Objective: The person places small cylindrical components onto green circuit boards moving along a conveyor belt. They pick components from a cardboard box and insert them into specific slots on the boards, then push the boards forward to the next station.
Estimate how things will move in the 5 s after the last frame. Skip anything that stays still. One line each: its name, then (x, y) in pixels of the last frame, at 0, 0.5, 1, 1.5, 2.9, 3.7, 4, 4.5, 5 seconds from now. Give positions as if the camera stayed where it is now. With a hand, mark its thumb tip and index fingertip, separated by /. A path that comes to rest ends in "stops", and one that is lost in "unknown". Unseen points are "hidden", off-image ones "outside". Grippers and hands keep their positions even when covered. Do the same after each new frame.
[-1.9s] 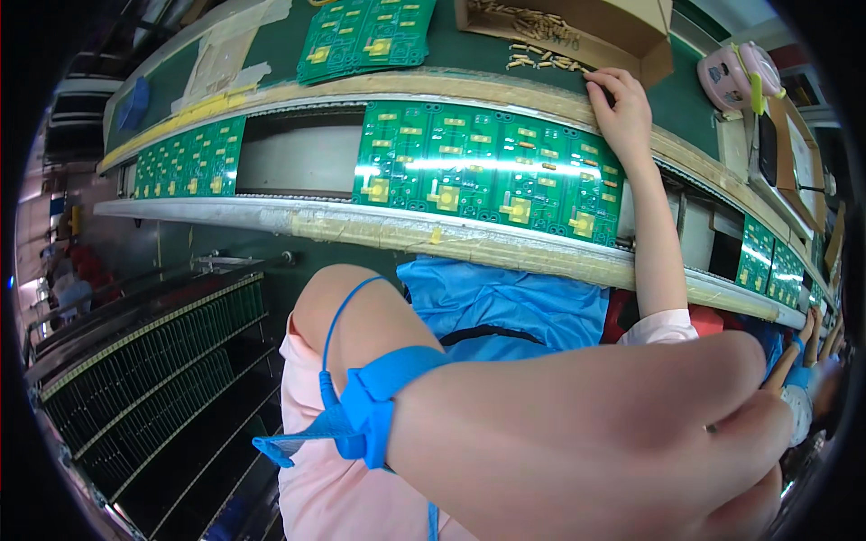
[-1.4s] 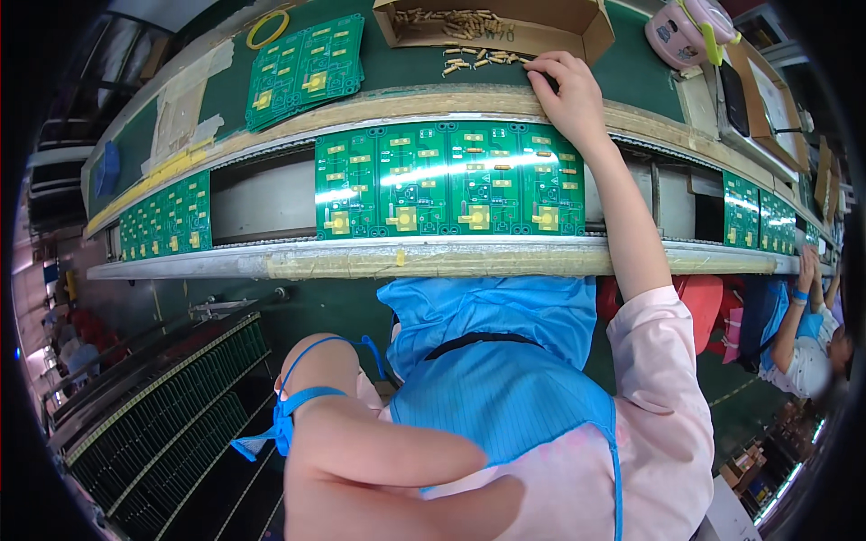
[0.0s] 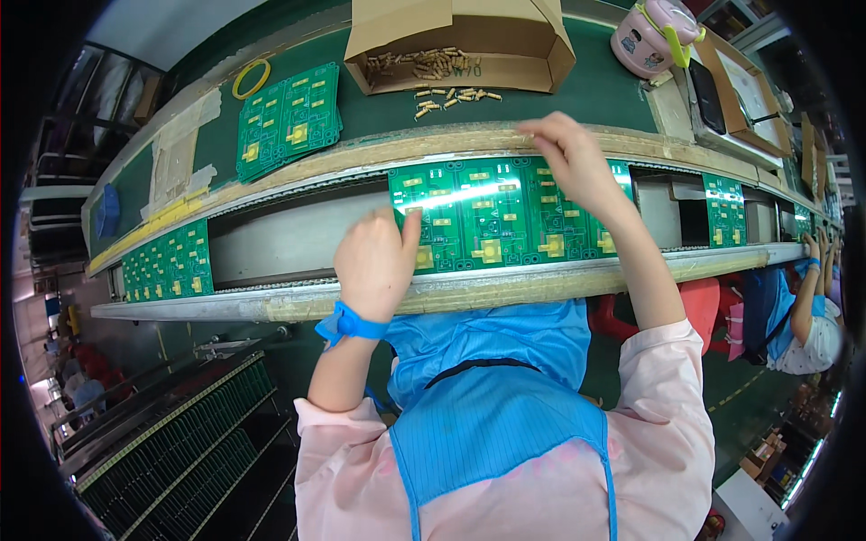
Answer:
green circuit board panel: (579, 208) (586, 209) (586, 209) (586, 209) (586, 209) (586, 209) (586, 209) (621, 208) (622, 208)
green circuit board panel: (457, 215) (460, 215) (460, 215) (460, 215) (460, 215) (460, 215) (460, 215) (505, 213) (504, 213)
small beige cylindrical component: (520, 131) (513, 193) (511, 192) (513, 193) (510, 203) (510, 203) (510, 203) hidden hidden
small beige cylindrical component: hidden hidden (423, 93) (458, 140) (480, 178) (486, 187) hidden hidden hidden
small beige cylindrical component: hidden hidden hidden hidden (493, 110) (494, 109) (494, 112) (485, 119) (486, 194)
left hand: (413, 213)/(382, 207) (424, 113)/(422, 102) (414, 110)/(416, 101) (448, 151)/(453, 142) (466, 187)/(470, 177) (478, 192)/(484, 186) (468, 200)/(475, 177) (464, 198)/(458, 128) (407, 125)/(407, 110)
right hand: (535, 141)/(526, 135) (524, 193)/(520, 192) (523, 195)/(519, 192) (526, 195)/(521, 192) (502, 112)/(499, 105) (504, 115)/(500, 109) (501, 114)/(500, 110) (499, 126)/(492, 120) (498, 200)/(493, 193)

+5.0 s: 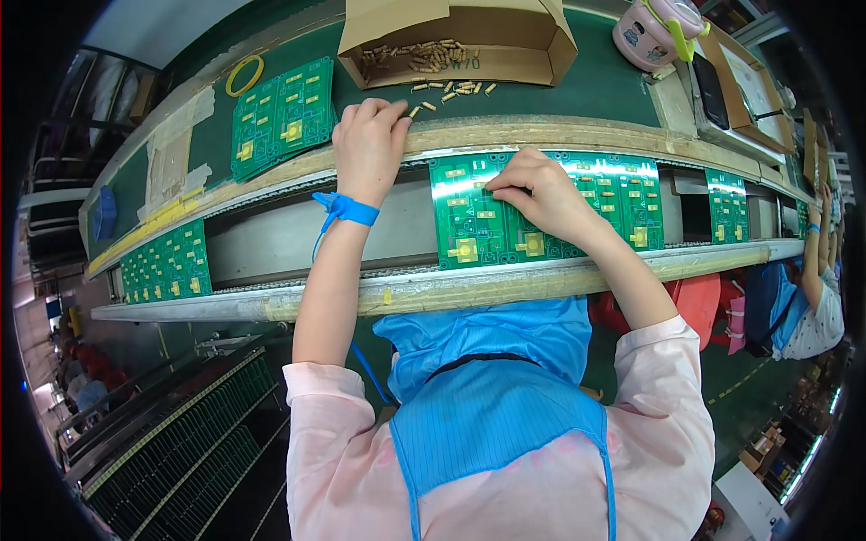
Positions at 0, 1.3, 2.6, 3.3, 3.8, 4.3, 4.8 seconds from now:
green circuit board panel: (184, 260) (184, 260) (184, 260) (184, 260) (184, 260) (182, 259) (220, 251)
small beige cylindrical component: (413, 111) (454, 171) (455, 176) (460, 187) hidden hidden hidden
small beige cylindrical component: hidden hidden (478, 94) (480, 96) (514, 81) (435, 268) (453, 276)
left hand: (405, 120)/(404, 104) (443, 178)/(450, 164) (444, 186)/(453, 175) (453, 191)/(455, 184) (397, 204)/(398, 162) (216, 268)/(203, 266) (254, 261)/(246, 258)
right hand: (498, 196)/(493, 188) (492, 199)/(490, 197) (494, 103)/(486, 95) (495, 103)/(486, 96) (522, 86)/(514, 81) (454, 276)/(437, 268) (471, 280)/(457, 275)

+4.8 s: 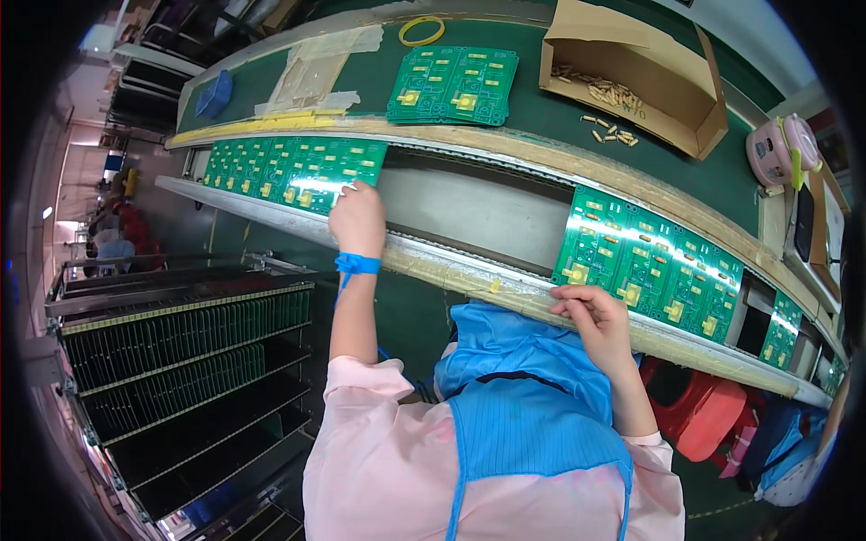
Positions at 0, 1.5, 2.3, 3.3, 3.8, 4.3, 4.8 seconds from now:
green circuit board panel: (336, 174) (596, 242) stops
small beige cylindrical component: (553, 292) (642, 237) (639, 238) (640, 237) (635, 243) stops
small beige cylindrical component: hidden hidden hidden hidden hidden (586, 129) (609, 162)
left hand: (362, 199)/(355, 192) (589, 147)/(598, 129) (598, 152)/(602, 142) (595, 151)/(595, 138) (595, 151)/(595, 137) (591, 152)/(591, 143) (597, 169)/(602, 163)
right hand: (568, 302)/(558, 293) (647, 247)/(643, 240) (644, 252)/(640, 242) (646, 245)/(642, 241) (641, 250)/(639, 244) (639, 248)/(638, 244) (649, 195)/(642, 186)

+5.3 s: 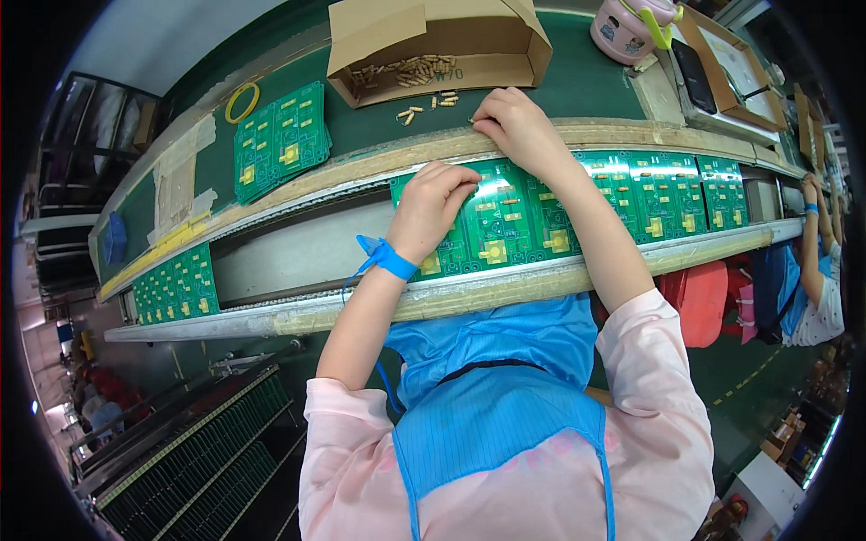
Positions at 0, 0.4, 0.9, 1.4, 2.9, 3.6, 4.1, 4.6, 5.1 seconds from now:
small beige cylindrical component: (472, 122) (466, 122) (467, 125) (467, 124) (474, 120) (449, 206) (443, 208) stops
small beige cylindrical component: hidden hidden hidden hidden hidden (416, 129) (410, 141) (414, 184) (418, 190)
left hand: (471, 188)/(475, 176) (467, 190)/(471, 178) (467, 191)/(471, 181) (474, 195)/(479, 184) (450, 172)/(461, 155) (406, 130)/(407, 124) (400, 157)/(405, 145) (402, 193)/(407, 180) (406, 201)/(413, 189)
right hand: (481, 124)/(480, 117) (474, 130)/(472, 120) (476, 128)/(473, 121) (475, 126)/(472, 123) (484, 125)/(476, 122) (458, 203)/(455, 201) (452, 209)/(448, 205) (451, 212)/(450, 209) (453, 214)/(447, 212)

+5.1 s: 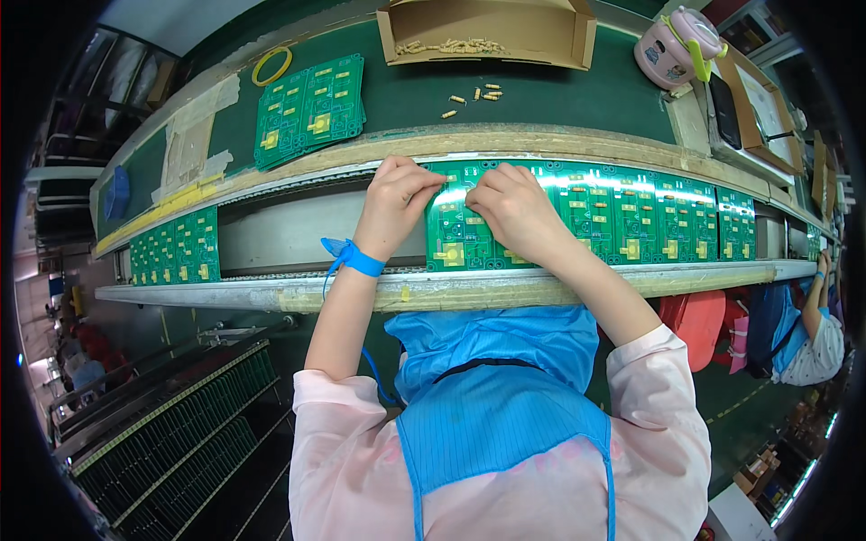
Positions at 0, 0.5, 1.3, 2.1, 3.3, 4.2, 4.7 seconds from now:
green circuit board panel: (687, 220) (687, 220) (687, 220) (785, 243) hidden hidden hidden
green circuit board panel: (613, 215) (613, 215) (613, 215) (746, 233) hidden hidden hidden
green circuit board panel: (492, 215) (492, 215) (493, 212) (669, 217) hidden hidden hidden
green circuit board panel: (196, 246) (196, 246) (196, 246) (196, 246) (242, 232) (376, 219) (376, 219)
green circuit board panel: hidden hidden hidden hidden (153, 260) (175, 246) (268, 227)
left hand: (434, 189)/(443, 178) (442, 197)/(449, 188) (427, 193)/(441, 178) (408, 184)/(423, 162) (301, 248)/(279, 248) (192, 255)/(192, 258) (291, 256)/(287, 246)
right hand: (480, 208)/(475, 206) (477, 210)/(475, 204) (460, 237)/(454, 231) (607, 235)/(612, 247) (609, 244)/(608, 242) (619, 240)/(618, 236) (623, 240)/(622, 239)

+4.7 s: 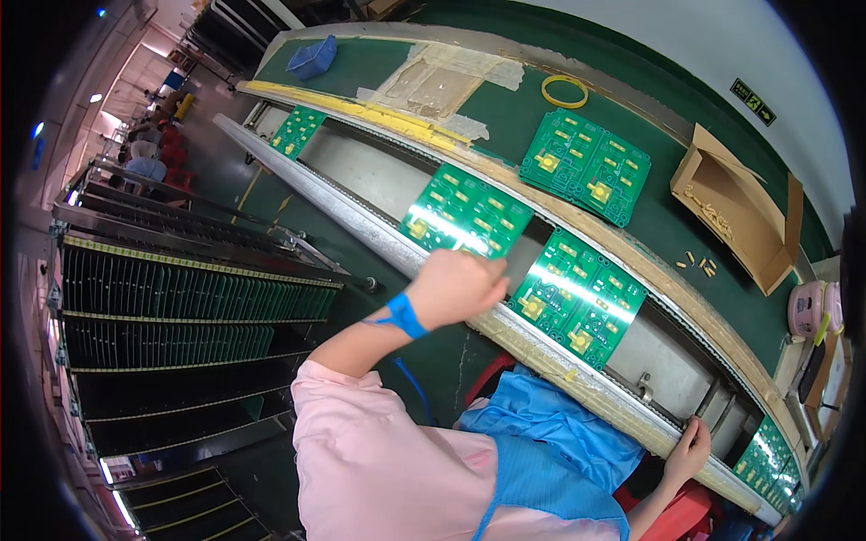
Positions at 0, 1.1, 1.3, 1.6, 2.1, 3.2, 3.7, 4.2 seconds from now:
green circuit board panel: (578, 296) (578, 296) (578, 296) (592, 310) (669, 371) stops
green circuit board panel: (464, 218) (446, 220) (446, 220) (476, 234) (566, 295) (585, 305) stops
green circuit board panel: (296, 133) (332, 149) (382, 174) (427, 198) (530, 261) (517, 253) stops
small beige cylindrical component: hidden hidden hidden hidden hidden (699, 322) (693, 356) (694, 353)
left hand: (477, 263)/(478, 252) (348, 169)/(335, 161) (403, 197)/(384, 182) (459, 230)/(428, 209) (562, 301)/(540, 263) (693, 323)/(696, 317) (688, 357)/(691, 352) (687, 354)/(691, 352)
right hand: (697, 423)/(694, 421) (690, 425)/(686, 427) (690, 424)/(687, 424) (687, 420)/(689, 415) (699, 394)/(703, 388) (703, 281)/(701, 271) (705, 292)/(699, 278) (706, 293)/(705, 281)

